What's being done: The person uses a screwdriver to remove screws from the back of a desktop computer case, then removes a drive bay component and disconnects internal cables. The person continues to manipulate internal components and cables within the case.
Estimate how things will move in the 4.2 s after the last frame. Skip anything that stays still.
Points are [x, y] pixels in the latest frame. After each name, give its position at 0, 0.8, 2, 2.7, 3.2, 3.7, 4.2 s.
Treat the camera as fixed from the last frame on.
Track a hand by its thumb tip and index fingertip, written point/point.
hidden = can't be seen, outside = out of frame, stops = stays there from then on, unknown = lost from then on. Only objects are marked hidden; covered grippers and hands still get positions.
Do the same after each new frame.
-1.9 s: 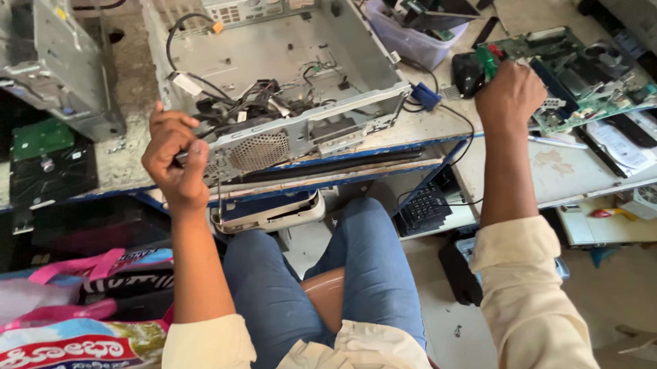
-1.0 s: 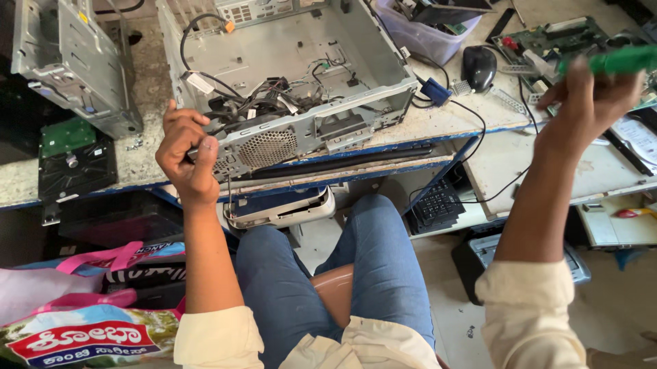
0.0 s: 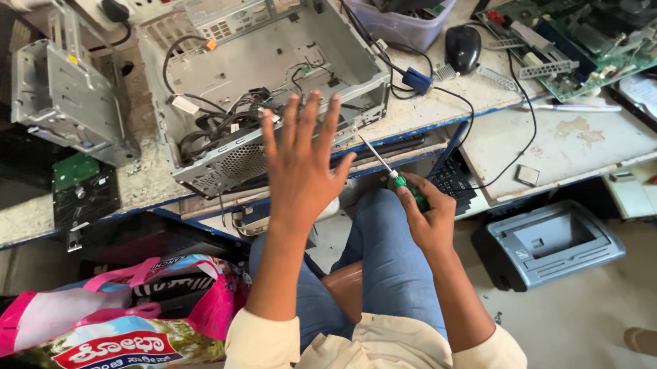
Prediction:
right hand: [400, 187]/[402, 173] [382, 191]/[390, 176] [385, 177]/[399, 161] [384, 181]/[407, 156] [385, 179]/[402, 154] [377, 185]/[407, 155] [387, 184]/[399, 157]

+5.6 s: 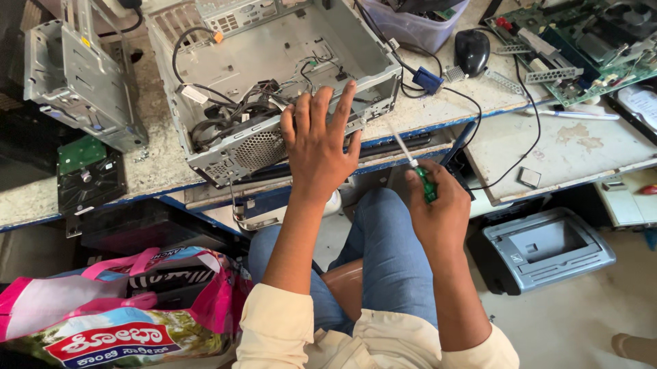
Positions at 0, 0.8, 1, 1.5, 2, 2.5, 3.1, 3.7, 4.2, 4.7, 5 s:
green-handled screwdriver: [414, 164] [377, 132] [375, 138] [374, 137] [402, 123] [391, 126] [383, 126] [409, 120] [385, 135] [386, 144] [373, 147]
left hand: [359, 133]/[351, 83] [356, 137]/[350, 89] [355, 137]/[350, 88] [355, 136]/[349, 88] [358, 137]/[350, 88] [352, 134]/[350, 89] [347, 138]/[350, 93] [360, 144]/[362, 131] [165, 203]/[158, 198] [195, 166]/[166, 142] [256, 150]/[241, 131]
right hand: [409, 175]/[422, 166] [369, 133]/[373, 127] [372, 139]/[373, 133] [373, 137]/[373, 132] [378, 127]/[391, 131] [370, 136]/[371, 122] [366, 139]/[373, 132] [372, 140]/[401, 146] [356, 142]/[383, 159] [356, 148]/[386, 157] [347, 141]/[368, 141]

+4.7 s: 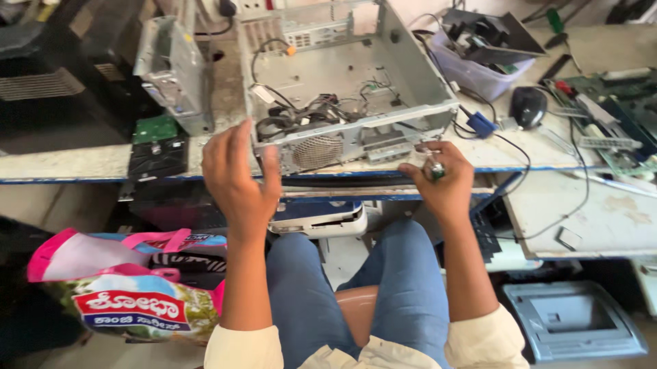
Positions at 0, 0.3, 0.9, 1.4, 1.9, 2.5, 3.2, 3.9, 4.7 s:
green-handled screwdriver: [435, 168] [424, 170] [444, 182] [404, 179] [397, 182] [406, 195] [407, 201] [450, 202] [512, 111]
left hand: [267, 148]/[250, 122] [322, 146]/[313, 126] [321, 147]/[314, 129] [322, 146]/[311, 128] [323, 147]/[313, 130] [322, 145]/[310, 127] [321, 146]/[309, 127] [320, 146]/[310, 128] [386, 183]/[382, 159]
right hand: [405, 166]/[432, 181] [399, 158]/[418, 162] [409, 172]/[430, 185] [370, 173]/[405, 178] [370, 168]/[400, 172] [376, 177]/[405, 186] [376, 180]/[409, 192] [426, 170]/[434, 189] [483, 98]/[485, 125]

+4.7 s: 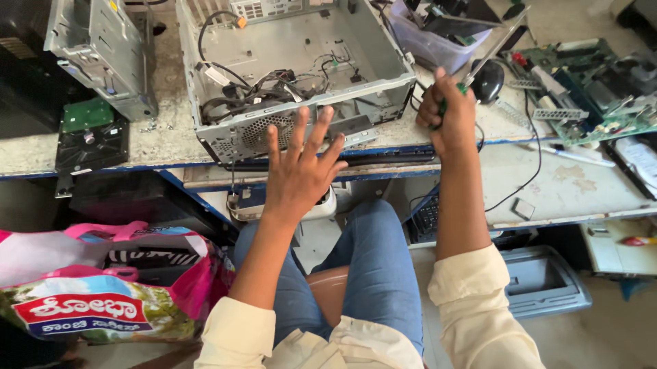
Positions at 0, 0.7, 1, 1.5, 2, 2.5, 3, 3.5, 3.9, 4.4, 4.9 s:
green-handled screwdriver: [465, 83] [459, 88] [459, 89] [505, 99] [483, 116] stops
thin black USB cable: [481, 136] [481, 136] [481, 136] [481, 136] [481, 136] [481, 136] [481, 136] [481, 136] [442, 116] [408, 162] [400, 145]
blue VGA connector with cable: [441, 101] [441, 101] [441, 101] [441, 101] [441, 101] [441, 101] [441, 101] [444, 94] [446, 89] [425, 108] [425, 108]
left hand: [347, 165]/[340, 140] [347, 144]/[328, 134] [348, 143]/[327, 134] [348, 145]/[330, 131] stops
right hand: [441, 70]/[444, 99] [426, 81]/[439, 104] [446, 74]/[432, 100] [491, 102]/[509, 96] [520, 155]/[523, 160] [472, 198]/[476, 209] [527, 145]/[552, 137] [411, 102]/[416, 82] [483, 101]/[475, 95] [421, 184]/[430, 189] [431, 93]/[420, 85]

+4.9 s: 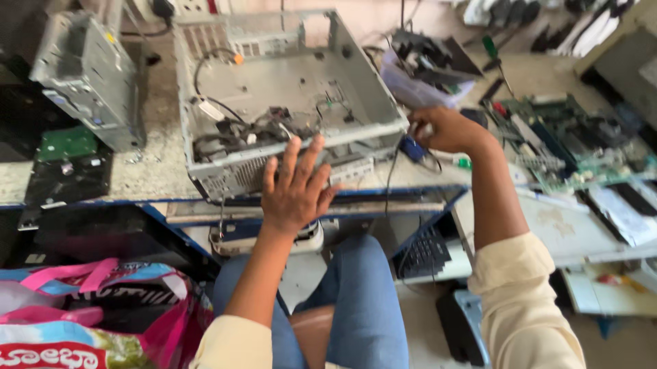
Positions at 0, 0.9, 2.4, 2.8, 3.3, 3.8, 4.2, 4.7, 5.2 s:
thin black USB cable: [389, 184] [394, 179] [403, 183] [415, 186] [408, 189] [413, 182] [411, 190] [409, 208] [410, 209]
right hand: [418, 136]/[408, 127] [407, 133]/[407, 111] [398, 166]/[399, 150] [413, 160]/[419, 154] [397, 162]/[407, 143] [423, 133]/[437, 106] [410, 148]/[415, 110] [393, 177]/[388, 172] [383, 171]/[380, 152]

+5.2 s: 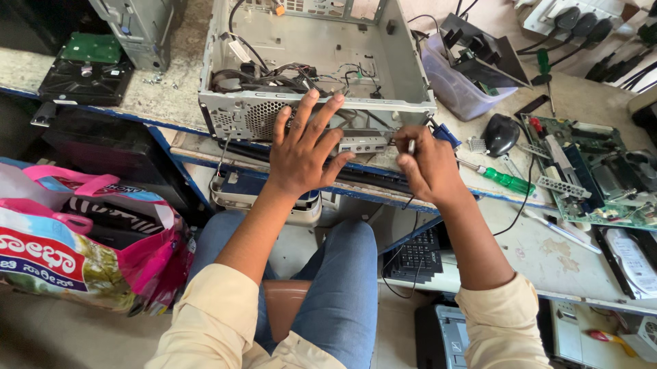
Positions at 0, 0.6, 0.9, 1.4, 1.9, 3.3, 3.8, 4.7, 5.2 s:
thin black USB cable: [413, 200] [414, 202] [413, 203] [412, 210] [407, 212] [407, 215] stops
right hand: [396, 153]/[398, 134] [397, 156]/[397, 145] [383, 158]/[391, 151] [378, 153]/[389, 154] [378, 155]/[387, 151] [381, 156]/[384, 151] [386, 156]/[383, 152] [382, 156]/[393, 149] [387, 153]/[392, 151]

